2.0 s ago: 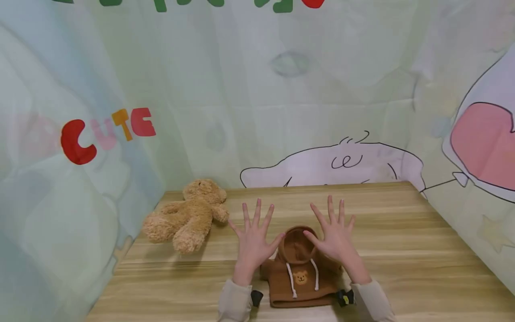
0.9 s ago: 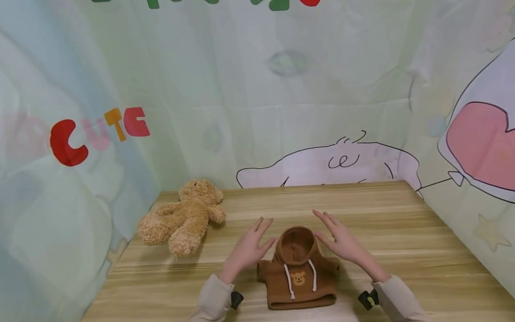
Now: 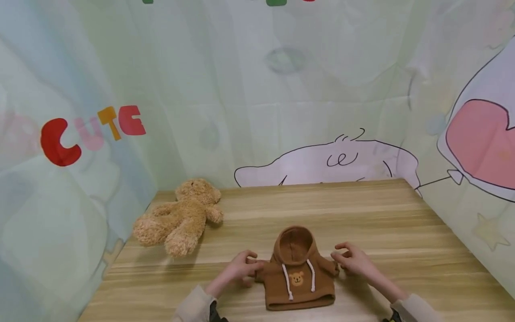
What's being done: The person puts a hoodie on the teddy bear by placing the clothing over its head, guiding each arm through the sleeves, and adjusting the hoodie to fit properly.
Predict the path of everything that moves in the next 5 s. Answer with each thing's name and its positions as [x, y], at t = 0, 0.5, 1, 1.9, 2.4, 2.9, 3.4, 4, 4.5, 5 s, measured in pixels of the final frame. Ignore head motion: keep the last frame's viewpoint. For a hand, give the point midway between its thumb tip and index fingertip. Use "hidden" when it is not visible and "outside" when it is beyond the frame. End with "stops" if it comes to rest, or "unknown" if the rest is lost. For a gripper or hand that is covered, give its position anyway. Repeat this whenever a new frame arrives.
tan plush teddy bear: [186, 212] [186, 212] [186, 212] [186, 212] [186, 212] [191, 231] [263, 237] [284, 240] stops
small brown hoodie: [298, 274] [301, 273] [300, 258] [197, 177] [188, 206] [202, 205] [262, 208] [288, 215] [284, 179] [282, 195]
left hand: [254, 258] [266, 259] [265, 239] [162, 169] [146, 197] [160, 199] [233, 211] [255, 212] [253, 179] [259, 194]
right hand: [322, 249] [309, 261] [308, 240] [219, 171] [202, 199] [214, 205] [272, 212] [295, 215] [289, 184] [283, 199]

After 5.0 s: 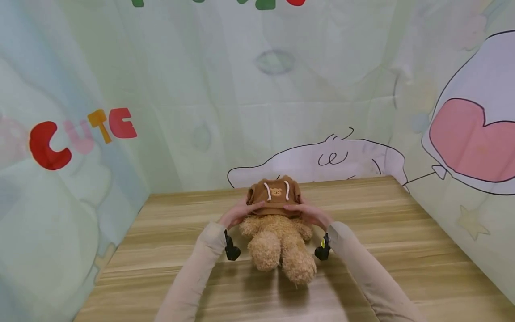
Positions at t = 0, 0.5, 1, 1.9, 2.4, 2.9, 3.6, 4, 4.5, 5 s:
tan plush teddy bear: [277, 232] [279, 234] [276, 234] [275, 234] [277, 237] [280, 240] [278, 242] stops
small brown hoodie: [275, 194] [276, 190] [275, 181] [272, 171] [269, 166] [273, 182] [251, 188] [251, 184] [249, 187] [279, 188]
left hand: [253, 194] [253, 189] [250, 179] [247, 177] [240, 172] [242, 188] [241, 195] [250, 193] [254, 196] [259, 205]
right hand: [276, 198] [277, 197] [278, 182] [278, 178] [280, 170] [288, 181] [278, 191] [288, 189] [278, 190] [283, 198]

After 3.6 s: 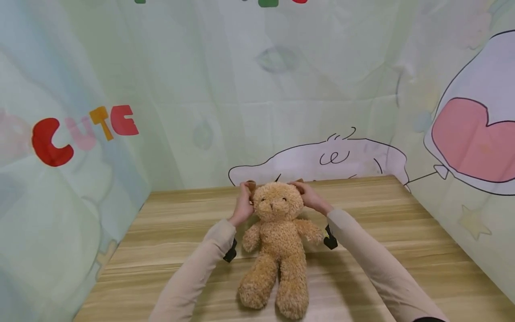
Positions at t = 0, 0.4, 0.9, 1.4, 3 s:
small brown hoodie: [253, 186] [252, 183] [251, 186] [280, 187] [277, 189]
left hand: [243, 194] [252, 191] [256, 195] [261, 203] [248, 194]

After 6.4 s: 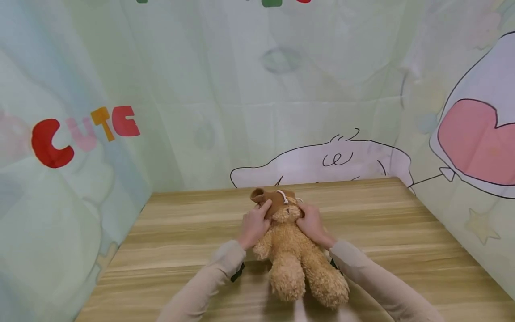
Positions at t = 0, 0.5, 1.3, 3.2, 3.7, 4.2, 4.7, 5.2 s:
tan plush teddy bear: [290, 243] [286, 245] [293, 245] [288, 250] [301, 232] [297, 230] [291, 234] [301, 241]
small brown hoodie: [274, 199] [280, 201] [284, 209] [289, 220] [277, 198] [278, 192] [282, 198] [293, 207]
left hand: [262, 207] [265, 209] [269, 207] [267, 225] [267, 203] unknown
right hand: [289, 214] [278, 213] [282, 209] [294, 218] [290, 201] [279, 204] [279, 197] [291, 206]

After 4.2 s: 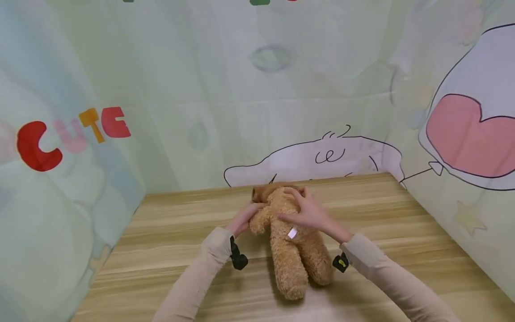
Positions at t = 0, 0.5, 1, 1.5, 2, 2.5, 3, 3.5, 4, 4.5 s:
tan plush teddy bear: [290, 227] [285, 231] [295, 238] [293, 240] [293, 241] [287, 235] [289, 236] stops
small brown hoodie: [270, 191] [276, 196] [286, 204] [290, 205] [290, 204] [288, 200] [290, 202] stops
right hand: [271, 202] [272, 195] [284, 203] [285, 206] [287, 205] [284, 202] [281, 202] [284, 206] stops

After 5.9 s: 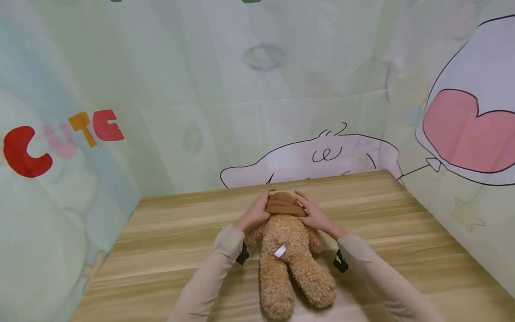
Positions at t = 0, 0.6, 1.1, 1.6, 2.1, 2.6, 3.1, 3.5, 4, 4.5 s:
tan plush teddy bear: [286, 238] [281, 247] [283, 246] [284, 248] [281, 247] [281, 248] [284, 249] [281, 245] [282, 239] [284, 232]
small brown hoodie: [284, 205] [283, 215] [281, 211] [285, 217] [280, 216] [281, 220] [283, 222] [281, 218] [278, 214] [274, 205]
left hand: [263, 201] [266, 213] [261, 209] [265, 213] [261, 213] [260, 218] [260, 218] [254, 213] [242, 216] [248, 215]
right hand: [283, 207] [275, 214] [280, 210] [279, 217] [278, 213] [281, 215] [284, 219] [285, 215] [292, 217] [291, 212]

